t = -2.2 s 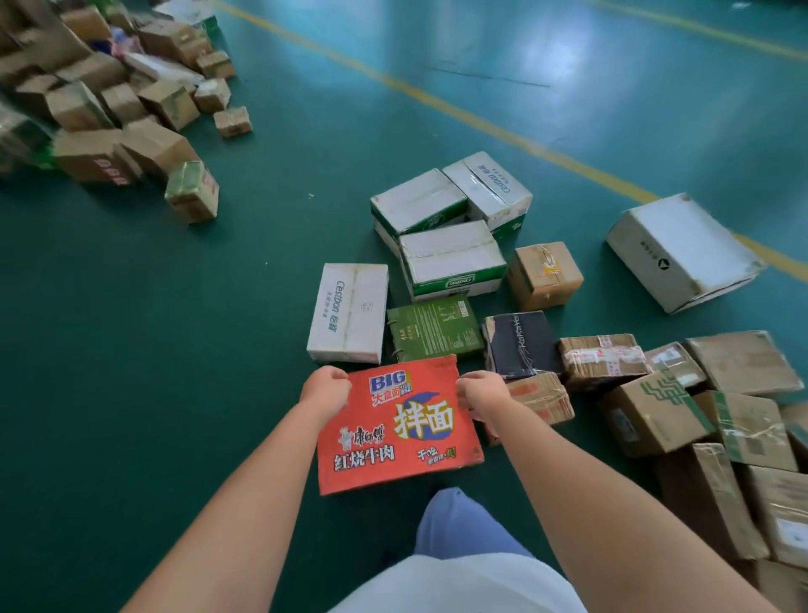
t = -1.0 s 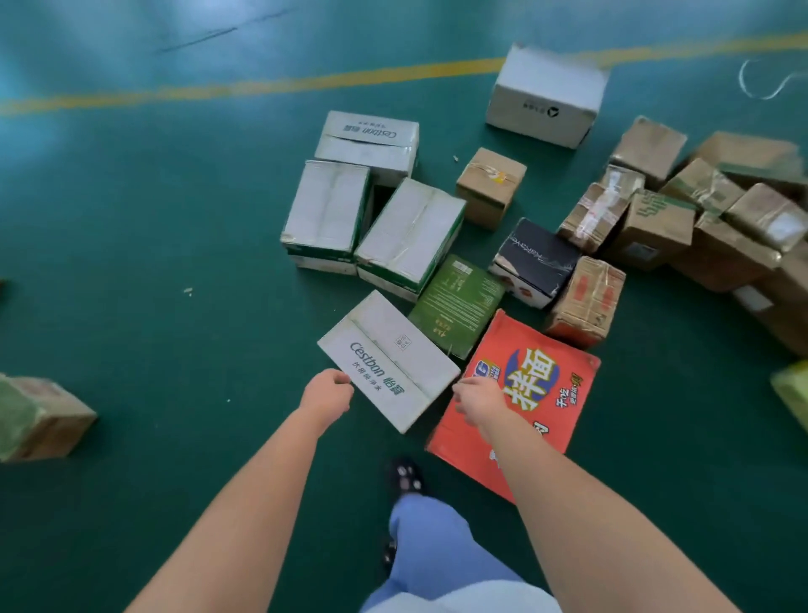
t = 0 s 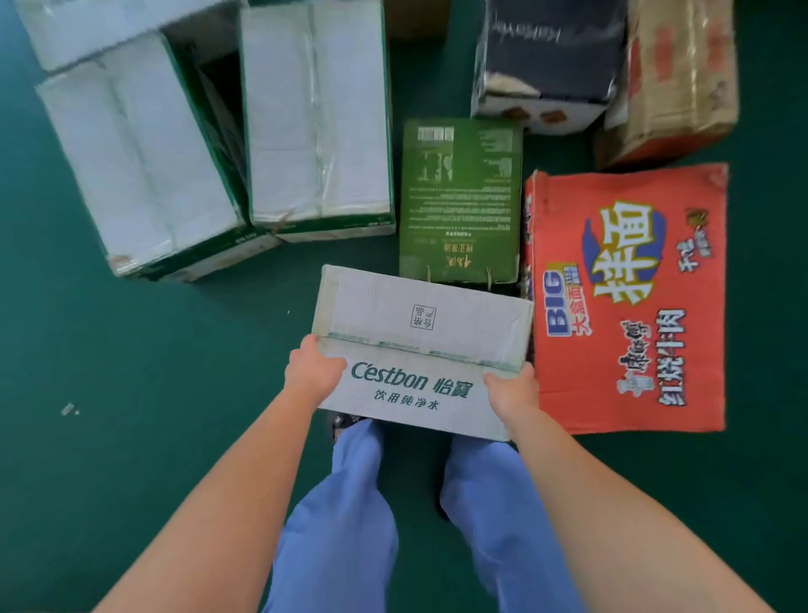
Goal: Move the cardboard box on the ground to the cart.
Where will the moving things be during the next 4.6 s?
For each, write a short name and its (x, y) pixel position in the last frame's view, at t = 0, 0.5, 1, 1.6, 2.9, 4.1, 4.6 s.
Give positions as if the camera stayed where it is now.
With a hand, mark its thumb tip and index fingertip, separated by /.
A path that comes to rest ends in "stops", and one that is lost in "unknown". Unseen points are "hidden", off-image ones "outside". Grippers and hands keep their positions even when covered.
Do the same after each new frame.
white and green Cestbon box with printed top: (420, 353) (411, 356) (561, 410) hidden hidden hidden hidden
left hand: (338, 362)/(316, 339) (335, 342)/(287, 337) (408, 349)/(256, 271) unknown
right hand: (484, 376)/(515, 369) (491, 367)/(536, 385) outside unknown

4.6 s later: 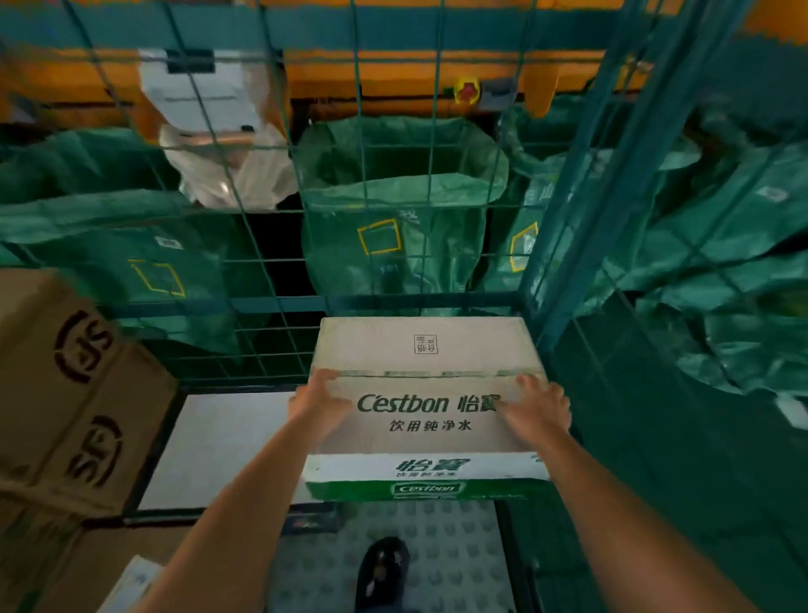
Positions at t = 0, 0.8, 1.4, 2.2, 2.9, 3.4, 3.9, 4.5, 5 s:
left hand: (341, 401)/(333, 370) (363, 410)/(361, 389) (340, 458)/(345, 430) outside unknown
right hand: (498, 399)/(521, 379) (487, 405)/(500, 386) (498, 449)/(510, 424) outside unknown

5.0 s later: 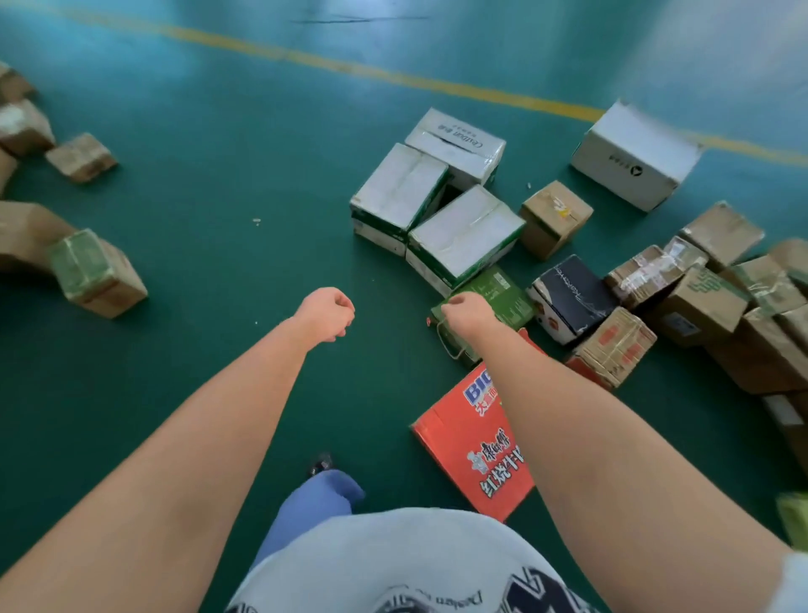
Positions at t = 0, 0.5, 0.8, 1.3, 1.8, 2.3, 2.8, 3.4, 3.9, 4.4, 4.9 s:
white and green Cestbon box with plain taped top: (399, 196) (399, 196) (399, 196) (399, 196) (399, 196) (398, 192) (412, 115) (472, 42) (520, 141) outside outside
left hand: (342, 315)/(351, 314) (320, 164)/(327, 167) (345, 97)/(351, 101) (374, 49)/(377, 55) (390, 130)/(390, 132) (391, 174)/(375, 167) (408, 89)/(397, 75) outside (599, 39)/(647, 33) outside unknown
right hand: (447, 309)/(447, 305) (410, 199)/(412, 207) (412, 138)/(413, 149) (415, 95)/(417, 106) (431, 154)/(438, 164) (418, 194)/(431, 211) (440, 116)/(456, 141) (492, 37)/(507, 76) (579, 126)/(616, 204) outside unknown

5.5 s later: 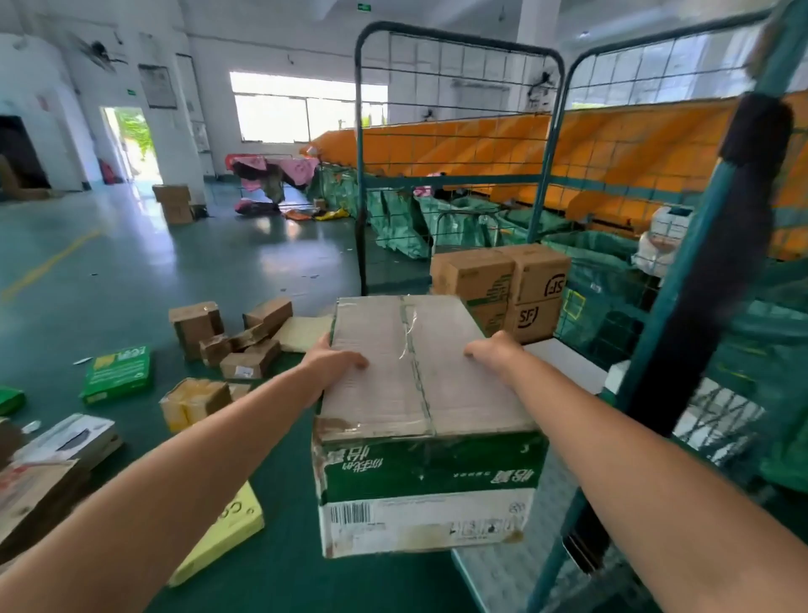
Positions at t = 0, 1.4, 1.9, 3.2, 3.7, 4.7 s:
white and green Cestbon box with plain taped top: (424, 421) (587, 264) (618, 273) (640, 343) (651, 329) (693, 344)
left hand: (373, 354)/(352, 336) (578, 225)/(574, 219) (610, 246)/(609, 241) (614, 324)/(623, 314) (625, 325)/(609, 314) (640, 327)/(639, 331)
right hand: (461, 348)/(488, 340) (637, 241)/(667, 244) (662, 253)/(689, 253) (663, 358)/(701, 382) (694, 347)/(713, 368) (730, 378)/(758, 380)

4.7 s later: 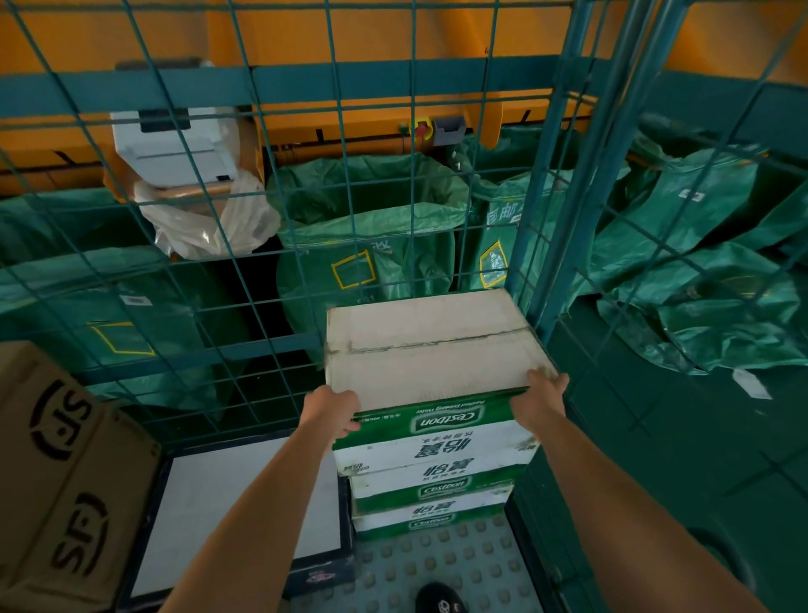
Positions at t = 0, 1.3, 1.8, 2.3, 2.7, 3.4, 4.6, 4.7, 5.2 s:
white and green Cestbon box with plain taped top: (432, 377) outside stops
left hand: (343, 411)/(335, 404) outside unknown
right hand: (527, 404)/(533, 371) outside unknown

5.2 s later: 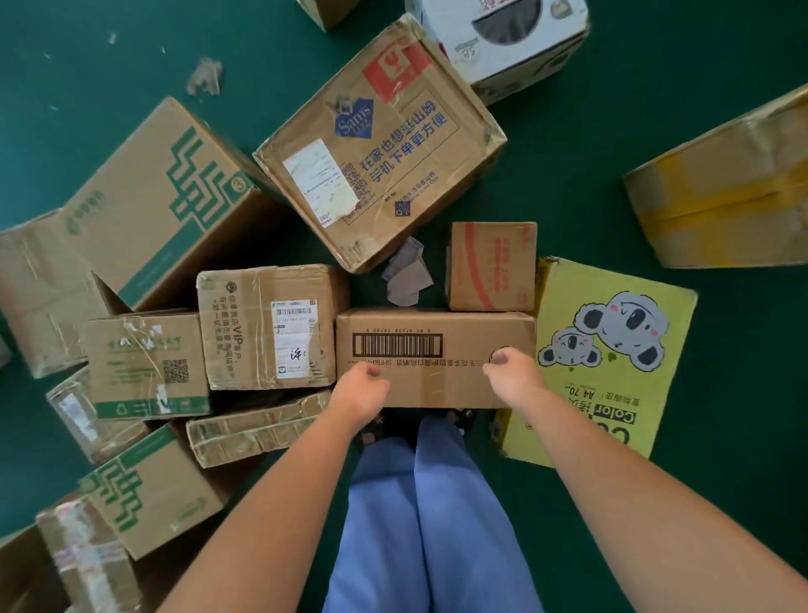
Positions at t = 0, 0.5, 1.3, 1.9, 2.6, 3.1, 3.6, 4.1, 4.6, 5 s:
long brown cardboard box with barcode: (434, 359) (436, 359) (461, 357) (730, 602) hidden hidden outside outside outside outside
left hand: (381, 385)/(377, 370) (364, 369)/(331, 359) (389, 323)/(350, 288) (755, 558)/(486, 295) unknown
right hand: (490, 363)/(497, 352) (490, 362)/(544, 345) (538, 367)/(593, 376) outside unknown

